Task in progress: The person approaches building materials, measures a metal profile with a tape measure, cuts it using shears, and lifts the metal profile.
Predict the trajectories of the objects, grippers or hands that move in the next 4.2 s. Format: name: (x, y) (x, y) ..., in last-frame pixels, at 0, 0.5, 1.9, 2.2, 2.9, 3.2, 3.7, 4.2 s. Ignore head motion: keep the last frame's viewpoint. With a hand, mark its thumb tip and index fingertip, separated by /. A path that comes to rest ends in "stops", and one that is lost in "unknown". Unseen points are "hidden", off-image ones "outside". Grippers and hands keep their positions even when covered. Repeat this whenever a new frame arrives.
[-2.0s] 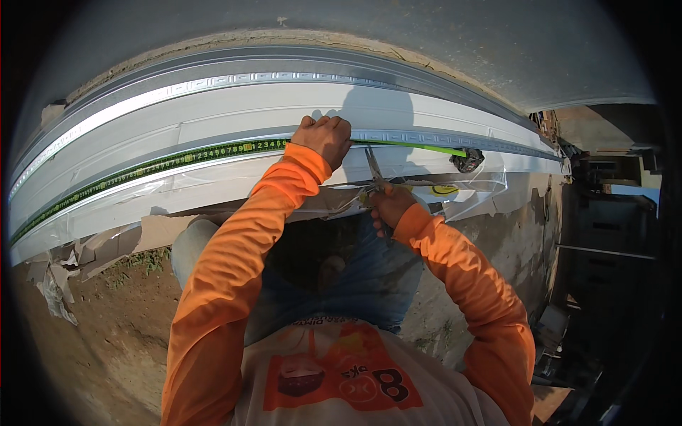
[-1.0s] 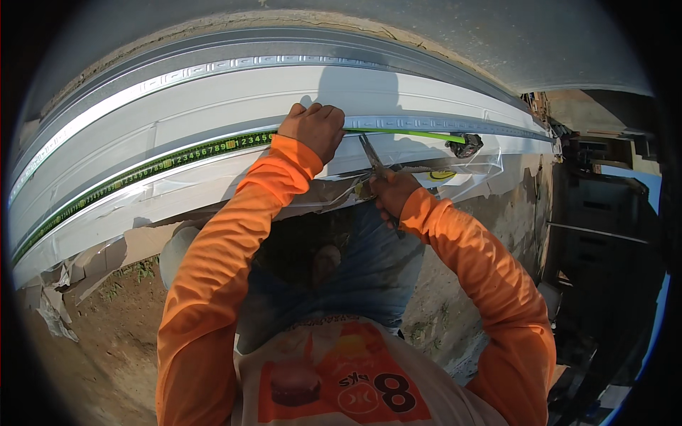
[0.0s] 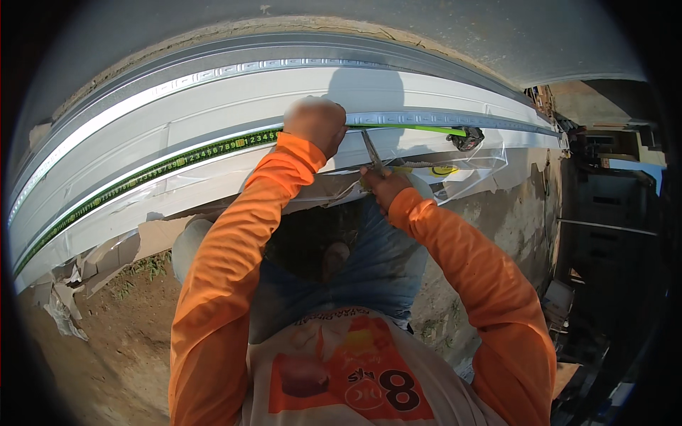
tape measure with black case and green blade: (466, 138) (471, 146) (425, 156) (455, 165) (444, 155) (454, 195) (494, 209) (463, 207)
orange-handled metal shears: (376, 163) (383, 176) (376, 88) stops
left hand: (343, 124)/(338, 120) (342, 123)/(336, 118) (321, 178)/(304, 181) (324, 190)/(306, 193) (286, 200)/(275, 206) (259, 261)/(248, 275) (243, 318)/(240, 316) (258, 322)/(254, 328)
right hand: (365, 165)/(372, 179) (374, 186)/(379, 192) (367, 104)/(377, 75) (436, 120)/(449, 97) (425, 160)/(444, 132) (449, 204)/(445, 171) (480, 193)/(475, 176) (450, 196)/(443, 177)

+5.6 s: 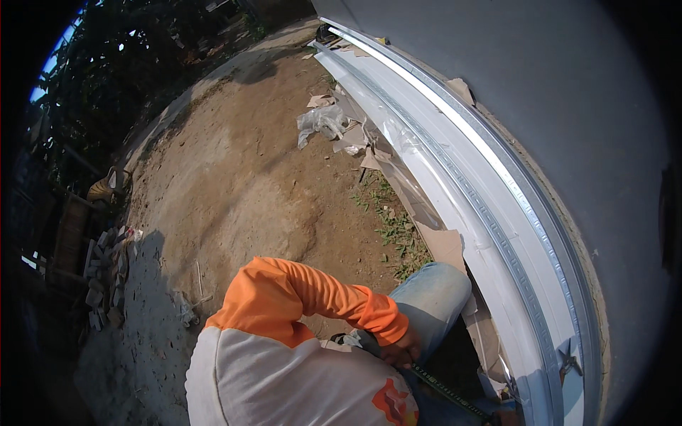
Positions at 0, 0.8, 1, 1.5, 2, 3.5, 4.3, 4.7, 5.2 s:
tape measure with black case and green blade: (491, 420) (495, 409) (493, 425) outside outside stops
orange-handled metal shears: (569, 362) (569, 362) (569, 362) (569, 362) (569, 362) (569, 362) (569, 362) (572, 358) (545, 409)
long embossed silver metal profile: (517, 272) (517, 272) (517, 272) (517, 272) (517, 272) (517, 272) (517, 272) (517, 272) (557, 362)
left hand: (405, 363)/(396, 363) (486, 338)/(497, 315) (456, 395)/(462, 388) outside outside outside (482, 314)/(486, 311) (519, 331)/(542, 317) (527, 337)/(542, 316)
right hand: outside/(495, 413) (489, 409)/(497, 397) (513, 411)/(508, 399) outside outside outside (566, 386)/(582, 378) (562, 366)/(574, 358) (533, 410)/(531, 400)

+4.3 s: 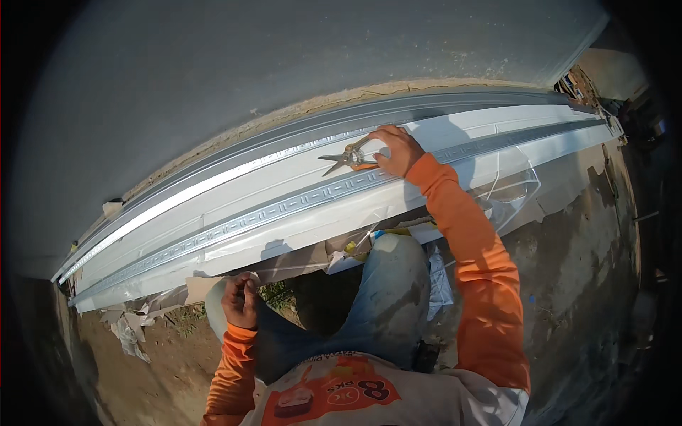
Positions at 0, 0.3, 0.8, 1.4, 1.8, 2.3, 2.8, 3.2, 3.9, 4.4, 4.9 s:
orange-handled metal shears: (352, 158) (351, 149) (375, 207) (339, 237) (338, 238) (340, 239) (342, 238) (340, 242) (347, 251) (336, 246) (336, 246)
long embossed silver metal profile: (325, 193) (325, 193) (319, 192) (313, 204) (317, 203) (317, 203) (315, 205) (314, 209) stops
left hand: (246, 282)/(246, 276) (276, 238)/(264, 212) (305, 214)/(291, 191) (288, 220)/(289, 204) (286, 222)/(285, 204) (289, 221)/(288, 205) (292, 221)/(288, 205) (303, 222)/(288, 201) (299, 230)/(290, 208) stops
right hand: (381, 157)/(379, 134) (360, 160)/(362, 140) (377, 220)/(369, 217) (334, 253)/(344, 260) (331, 251)/(343, 262) (334, 247)/(344, 257) (336, 248)/(346, 254) (334, 248)/(348, 253) (336, 267)/(340, 271) (331, 256)/(342, 263) (330, 257)/(338, 264)

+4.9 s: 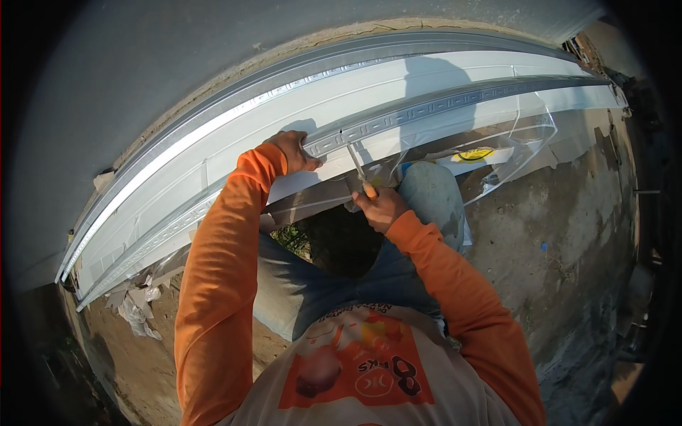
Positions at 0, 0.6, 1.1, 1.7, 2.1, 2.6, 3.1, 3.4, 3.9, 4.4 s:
left hand: (317, 162)/(304, 139) (314, 158)/(304, 141) (330, 154)/(302, 136) (328, 154)/(310, 148) (331, 156)/(308, 143) (330, 157)/(306, 143) (330, 158)/(305, 138) (329, 162)/(305, 139) (326, 161)/(310, 154) (317, 154)/(302, 136)

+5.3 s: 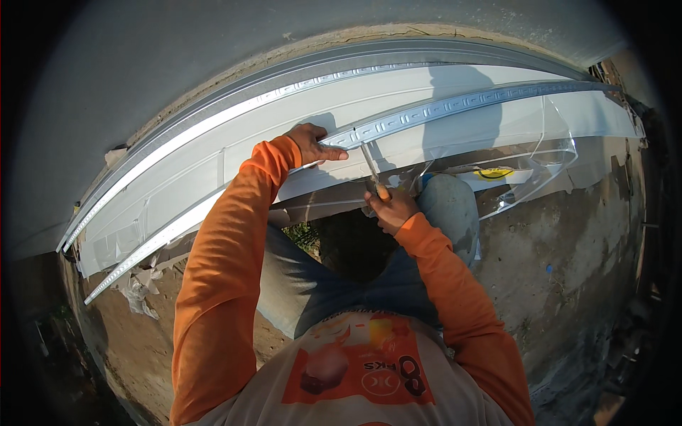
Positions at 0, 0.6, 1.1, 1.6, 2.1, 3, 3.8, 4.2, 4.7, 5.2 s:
orange-handled metal shears: (376, 179) (379, 179) (377, 180) (380, 181) (384, 175) (389, 165) (392, 165) (391, 160) (382, 164) (385, 162)
left hand: (347, 154)/(323, 150) (347, 153)/(324, 152) (347, 154)/(324, 150) (347, 153)/(326, 151) (342, 157)/(330, 152) (342, 159)/(333, 147) (340, 160)/(334, 149) (337, 162)/(333, 148) stops
right hand: (366, 191)/(373, 201) (370, 191)/(375, 205) (366, 192)/(374, 203) (369, 192)/(377, 200) (374, 185)/(383, 194) (381, 172)/(395, 192) (378, 172)/(393, 184) (379, 166)/(390, 183) (377, 167)/(389, 195) (373, 166)/(383, 186)

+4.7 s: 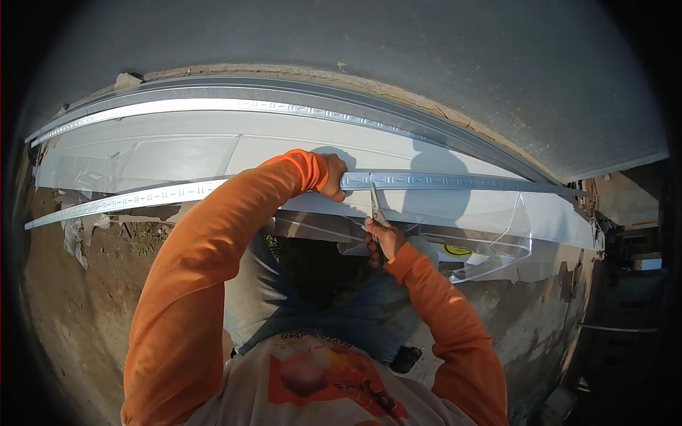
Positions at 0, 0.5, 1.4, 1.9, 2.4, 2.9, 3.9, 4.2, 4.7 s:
left hand: (341, 196)/(334, 184) (337, 198)/(333, 186) (338, 196)/(347, 175) stops
right hand: (370, 213)/(372, 241) (367, 211)/(367, 231) (369, 206)/(374, 230) (365, 208)/(373, 231) (369, 206)/(375, 228) (363, 213)/(364, 232) (369, 210)/(377, 233) (371, 206)/(374, 226) (371, 208)/(378, 236)

